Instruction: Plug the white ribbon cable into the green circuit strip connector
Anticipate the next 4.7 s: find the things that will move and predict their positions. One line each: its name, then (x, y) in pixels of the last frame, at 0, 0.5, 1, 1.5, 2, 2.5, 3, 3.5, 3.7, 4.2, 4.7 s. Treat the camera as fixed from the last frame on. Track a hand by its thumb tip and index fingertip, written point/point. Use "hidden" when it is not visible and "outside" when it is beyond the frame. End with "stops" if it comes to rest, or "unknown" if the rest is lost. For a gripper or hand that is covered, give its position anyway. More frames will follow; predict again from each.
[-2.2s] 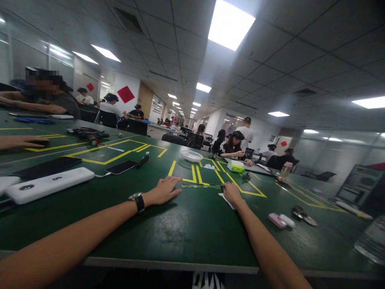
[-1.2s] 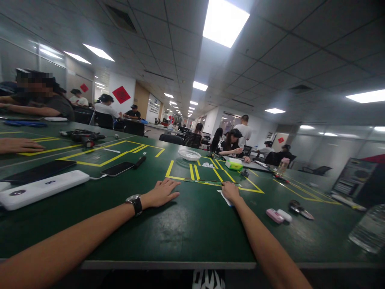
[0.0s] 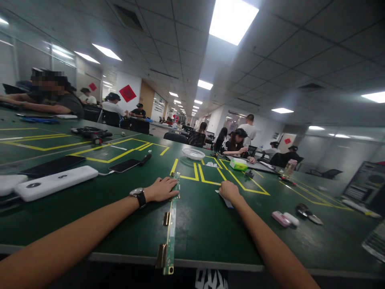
long green circuit strip: (173, 215) (172, 216) (173, 216) (173, 217) (173, 216) (172, 217) (170, 217) (173, 220) (179, 205) (208, 182) (211, 183)
white ribbon cable: (226, 201) (190, 198) (187, 198) (188, 198) (188, 197) (190, 197) (191, 198) (225, 197) stops
right hand: (220, 187)/(220, 188) (191, 196)/(182, 192) (189, 195)/(180, 191) (189, 195)/(180, 192) (190, 191)/(185, 189) (190, 192)/(183, 191) (192, 193)/(185, 194) (193, 196)/(180, 195) (204, 189)/(196, 187) (224, 184)/(223, 188) (219, 183)/(223, 184)

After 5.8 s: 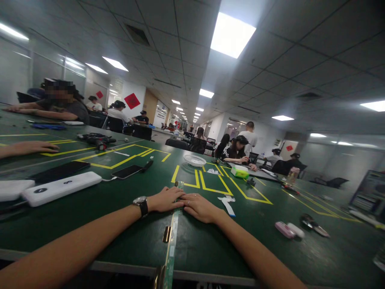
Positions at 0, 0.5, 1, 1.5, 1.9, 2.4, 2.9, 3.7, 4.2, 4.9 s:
long green circuit strip: (174, 227) (175, 226) (175, 226) (175, 226) (175, 226) (174, 226) (174, 226) (178, 228) (203, 192) (205, 192)
white ribbon cable: (227, 205) (228, 209) (192, 203) (190, 208) (190, 208) (191, 208) (192, 207) (229, 208) stops
right hand: (186, 209)/(178, 205) (220, 195)/(221, 198) (195, 203)/(191, 202) (192, 205)/(184, 203) (192, 205)/(184, 203) (191, 203)/(185, 200) (191, 203)/(184, 201) (196, 205)/(186, 201) (224, 192)/(224, 193) (221, 191)/(223, 196)

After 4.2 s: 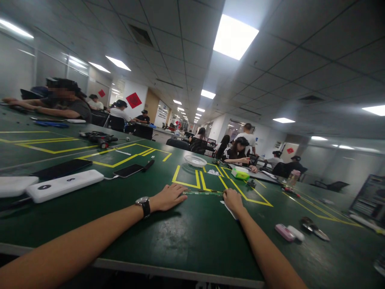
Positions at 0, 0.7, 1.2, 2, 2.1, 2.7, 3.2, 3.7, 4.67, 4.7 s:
long green circuit strip: (203, 193) (206, 193) (206, 192) (180, 218) (177, 221) stops
white ribbon cable: (228, 209) (228, 209) (228, 209) (228, 209) (228, 209) (216, 200) (194, 206) stops
left hand: (187, 197)/(189, 190) (187, 201)/(190, 193) (187, 200)/(191, 192) (184, 201)/(188, 191) (184, 205)/(188, 194) stops
right hand: (225, 193)/(224, 195) (222, 192)/(223, 197) (222, 192)/(223, 190) (188, 209)/(181, 201) (185, 212)/(176, 204) (218, 197)/(217, 198) (195, 203)/(188, 200) (193, 202)/(185, 199) (196, 200)/(189, 200) (196, 200)/(189, 200)

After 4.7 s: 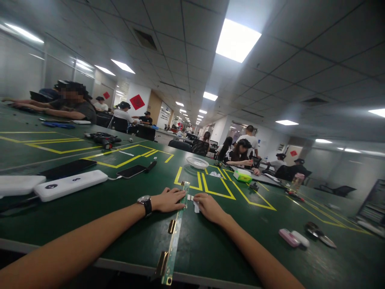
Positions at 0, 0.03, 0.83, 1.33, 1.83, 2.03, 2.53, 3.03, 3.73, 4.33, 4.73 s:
long green circuit strip: (178, 222) (178, 222) (177, 223) (195, 199) (214, 193) (215, 193) (216, 193) (194, 198) (175, 222) stops
white ribbon cable: (196, 206) (196, 206) (229, 211) (229, 211) (229, 211) (229, 211) (229, 211) (229, 211) (235, 213) (193, 206) (193, 206)
left hand: (186, 206)/(190, 195) (186, 206)/(190, 195) (187, 210)/(193, 193) (187, 196)/(190, 183) (188, 199)/(192, 188) (188, 201)/(192, 190) (189, 202)/(193, 192) (188, 196)/(192, 188) (186, 205)/(188, 196) stops
right hand: (199, 202)/(192, 202) (198, 202)/(191, 202) (200, 203)/(189, 200) (215, 199)/(206, 195) (228, 196)/(229, 199) (227, 196)/(228, 199) (226, 195)/(226, 194) (208, 198)/(204, 197) (219, 197)/(221, 193) (192, 207)/(186, 201) (192, 206)/(185, 200)

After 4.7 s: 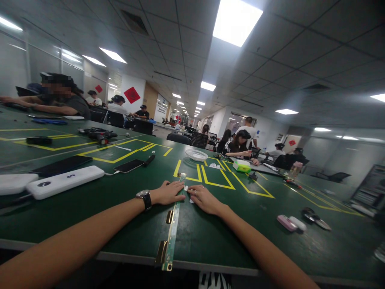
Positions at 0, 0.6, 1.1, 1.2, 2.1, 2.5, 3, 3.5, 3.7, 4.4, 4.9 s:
long green circuit strip: (176, 213) (173, 214) (171, 216) (171, 215) (215, 185) (195, 195) (173, 222) stops
white ribbon cable: (191, 198) (196, 200) (239, 200) (239, 200) (239, 200) (239, 200) (239, 200) (203, 197) (195, 203) stops
left hand: (186, 197)/(187, 187) (185, 197)/(188, 187) (188, 195)/(192, 178) (188, 190)/(191, 174) (188, 192)/(192, 182) (186, 185)/(190, 179) (186, 198)/(191, 190) (186, 196)/(187, 186) stops
right hand: (191, 197)/(185, 192) (194, 198)/(183, 192) (197, 194)/(186, 191) (197, 197)/(183, 193) (229, 188)/(230, 187) (218, 189)/(213, 187) (205, 190)/(203, 188) (204, 192)/(200, 191) (196, 197)/(188, 196) stops

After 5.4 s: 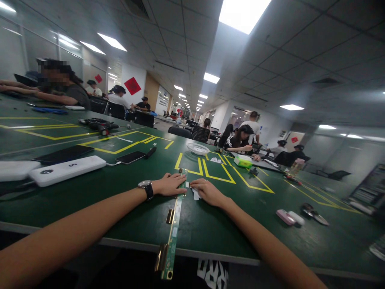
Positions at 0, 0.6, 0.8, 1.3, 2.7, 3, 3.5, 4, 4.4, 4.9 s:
long green circuit strip: (177, 213) (174, 212) (177, 210) (209, 177) (178, 212) stops
white ribbon cable: (196, 194) (238, 192) (238, 192) (238, 192) (238, 192) (238, 192) (205, 191) (198, 197) (199, 196) (203, 196)
left hand: (187, 191)/(189, 180) (188, 195)/(194, 174) (189, 187)/(192, 170) (188, 183)/(190, 170) (187, 190)/(192, 180) (187, 191)/(188, 179) stops
right hand: (199, 190)/(188, 189) (198, 191)/(186, 191) (199, 191)/(186, 190) (230, 182)/(227, 183) (192, 196)/(183, 190) (208, 183)/(207, 181) (206, 187)/(202, 186) (196, 192)/(188, 190) stops

